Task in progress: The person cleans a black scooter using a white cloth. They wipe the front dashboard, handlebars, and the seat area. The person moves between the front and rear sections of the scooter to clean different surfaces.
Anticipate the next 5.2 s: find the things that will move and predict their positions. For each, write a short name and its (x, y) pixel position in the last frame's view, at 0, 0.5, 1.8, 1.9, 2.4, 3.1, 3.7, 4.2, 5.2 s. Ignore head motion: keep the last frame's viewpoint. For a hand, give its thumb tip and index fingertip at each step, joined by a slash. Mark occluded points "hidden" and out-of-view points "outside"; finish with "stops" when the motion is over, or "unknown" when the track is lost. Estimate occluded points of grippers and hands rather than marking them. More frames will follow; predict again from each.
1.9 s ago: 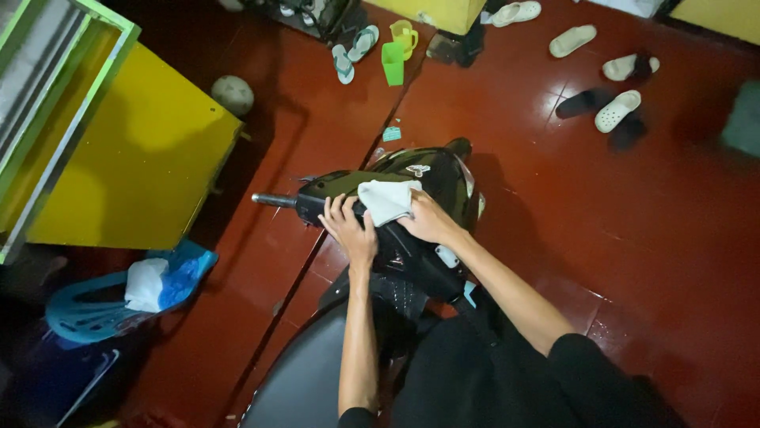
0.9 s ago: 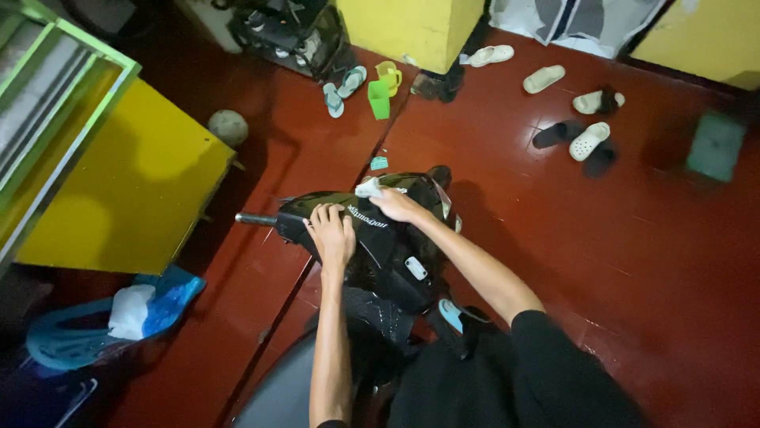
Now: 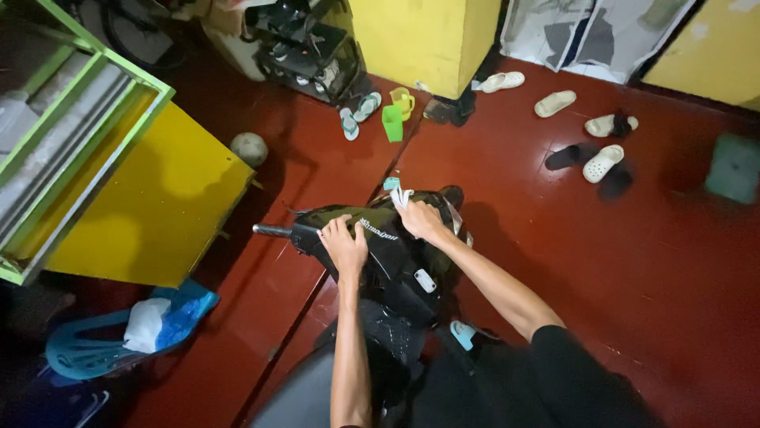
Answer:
white cloth: (400, 197) (363, 227) (400, 253) (400, 260) (412, 239) (392, 190) (382, 206) (363, 280) (373, 239)
left hand: (360, 225)/(352, 216) (367, 221)/(360, 213) (387, 243)/(390, 229) (388, 231)/(392, 230) (361, 211)/(362, 197) (364, 219)/(359, 213) (363, 221)/(359, 213) (361, 267)/(342, 242) (385, 267)/(379, 230)
right hand: (396, 207)/(406, 214) (358, 219)/(354, 193) (441, 222)/(411, 229) (446, 225)/(413, 240) (412, 240)/(413, 225) (407, 196)/(403, 183) (399, 215)/(396, 202) (381, 280)/(352, 253) (404, 250)/(402, 232)

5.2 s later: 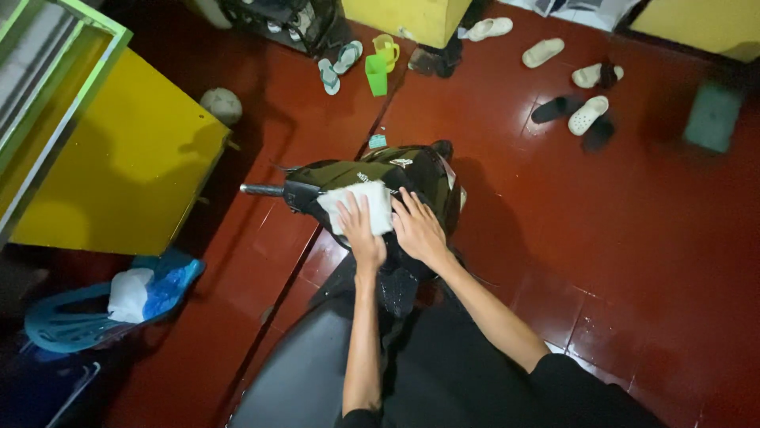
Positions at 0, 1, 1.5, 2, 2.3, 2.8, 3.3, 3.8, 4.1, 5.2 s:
white cloth: (360, 206) (332, 232) (390, 275) (420, 254) (466, 204) (422, 213) (393, 186) (325, 184) (368, 211) (293, 185)
left hand: (374, 235)/(366, 196) (351, 232)/(359, 248) (376, 282)/(382, 271) (419, 235)/(421, 239) (357, 207)/(350, 194) (348, 220)/(341, 207) (353, 220)/(347, 208) (352, 223)/(316, 210) (343, 228)/(322, 211) (303, 196)/(291, 174)
right hand: (395, 216)/(391, 197) (391, 218)/(387, 199) (391, 247)/(392, 210) (418, 255)/(413, 253) (465, 208)/(477, 197) (405, 214)/(424, 219) (382, 180)/(402, 186) (325, 195)/(339, 195) (363, 217)/(380, 234) (399, 237)/(400, 213)

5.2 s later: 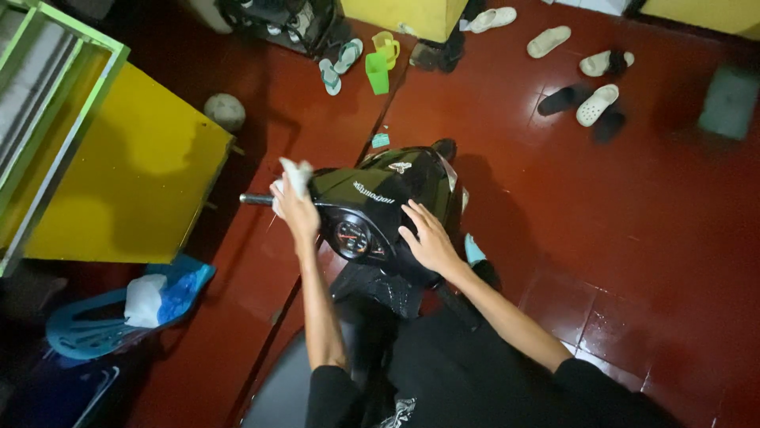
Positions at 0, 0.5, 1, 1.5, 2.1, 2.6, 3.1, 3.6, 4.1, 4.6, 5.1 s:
white cloth: (293, 180) (324, 237) (343, 262) (340, 292) (411, 250) (420, 195) (441, 229) (394, 171) (439, 197) (402, 196) (436, 199)
left hand: (304, 190)/(291, 169) (338, 241)/(344, 242) (344, 247)/(354, 241) (340, 307)/(348, 296) (395, 231)/(388, 213) (366, 195)/(365, 187) (363, 193)/(363, 184) (362, 196)/(360, 185) (387, 208)/(363, 182) stops
right hand: (400, 229)/(401, 204) (400, 229)/(401, 206) (403, 228)/(403, 206) (406, 231)/(404, 211) (416, 244)/(418, 233) (405, 205)/(416, 205) (436, 245)/(447, 254) (378, 176)/(385, 173) (433, 196)/(439, 202) (391, 213)/(402, 205) (437, 215)/(452, 228)

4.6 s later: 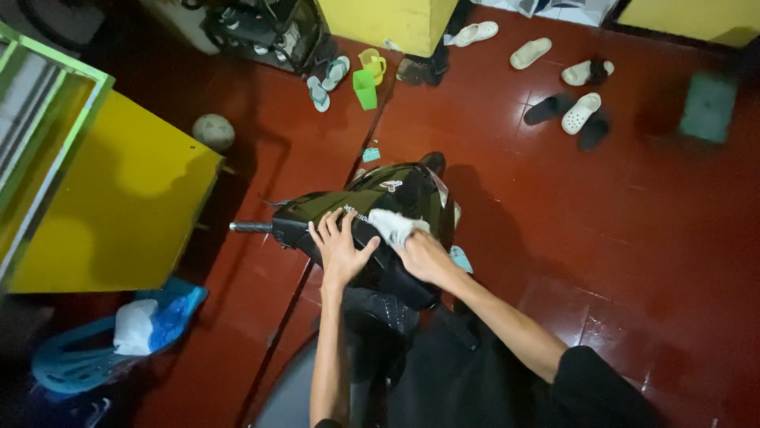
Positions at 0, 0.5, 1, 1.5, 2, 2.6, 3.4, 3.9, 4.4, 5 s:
white cloth: (395, 227) (429, 230) (404, 242) (443, 207) (372, 240) (345, 266) (310, 225) (359, 269) (380, 298) (387, 291)
left hand: (381, 241)/(355, 213) (381, 242)/(358, 215) (382, 242)/(357, 217) (368, 230)/(363, 219) (373, 262)/(324, 218) (321, 270)/(327, 259) (328, 225)/(318, 221) (383, 273)/(350, 262) (360, 301)/(375, 297) (341, 281)/(346, 257)
right hand: (385, 245)/(395, 236) (431, 247)/(445, 258) (397, 255)/(408, 249) (432, 224)/(437, 231) (390, 262)/(390, 266) (364, 229)/(360, 206) (394, 234)/(385, 210) (393, 235)/(386, 214) (380, 278)/(370, 246) (395, 285)/(383, 273)

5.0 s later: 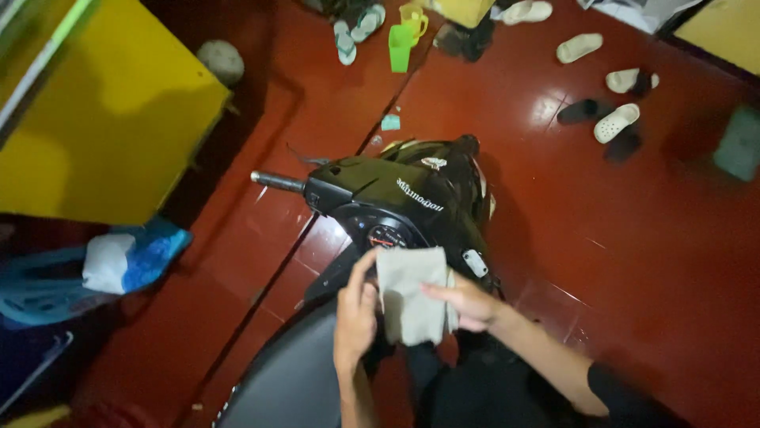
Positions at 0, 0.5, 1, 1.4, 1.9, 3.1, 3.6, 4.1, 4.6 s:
white cloth: (413, 294) (391, 127) (414, 188) (465, 248) (420, 161) (363, 208) (365, 200) (315, 181) (393, 160)
left hand: (374, 282)/(377, 251) (401, 221)/(360, 197) (398, 209)/(363, 196) (397, 217)/(368, 211) (395, 221)/(369, 215) (438, 243)/(390, 279) (420, 226)/(397, 266) (416, 208)/(395, 253) (419, 205)/(392, 239)
right hand: (425, 291)/(409, 272) (393, 158)/(382, 137) (441, 193)/(392, 173) (487, 254)/(455, 242) (413, 188)/(414, 180) (387, 217)/(348, 209) (390, 200)/(351, 200) (341, 183)/(301, 176) (409, 150)/(370, 167)

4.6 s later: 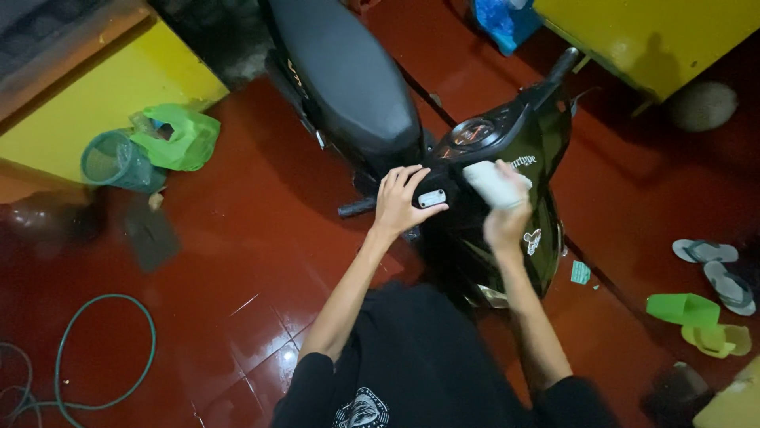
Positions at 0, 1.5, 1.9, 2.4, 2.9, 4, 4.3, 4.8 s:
white cloth: (493, 184) (512, 145) (520, 139) (504, 199) (510, 152) (458, 163) (397, 113) (403, 113)
left hand: (445, 208)/(428, 169) (448, 200)/(435, 156) (449, 197)/(437, 152) (446, 216)/(434, 168) (430, 193)/(436, 152) (415, 171)/(429, 152) (391, 139)/(402, 141) (407, 99)/(416, 107)
right hand: (494, 195)/(496, 167) (506, 167)/(512, 131) (511, 163)/(524, 131) (511, 217)/(519, 174) (485, 160)/(508, 150) (440, 165)/(464, 165) (391, 109)/(410, 104) (400, 99)/(425, 94)

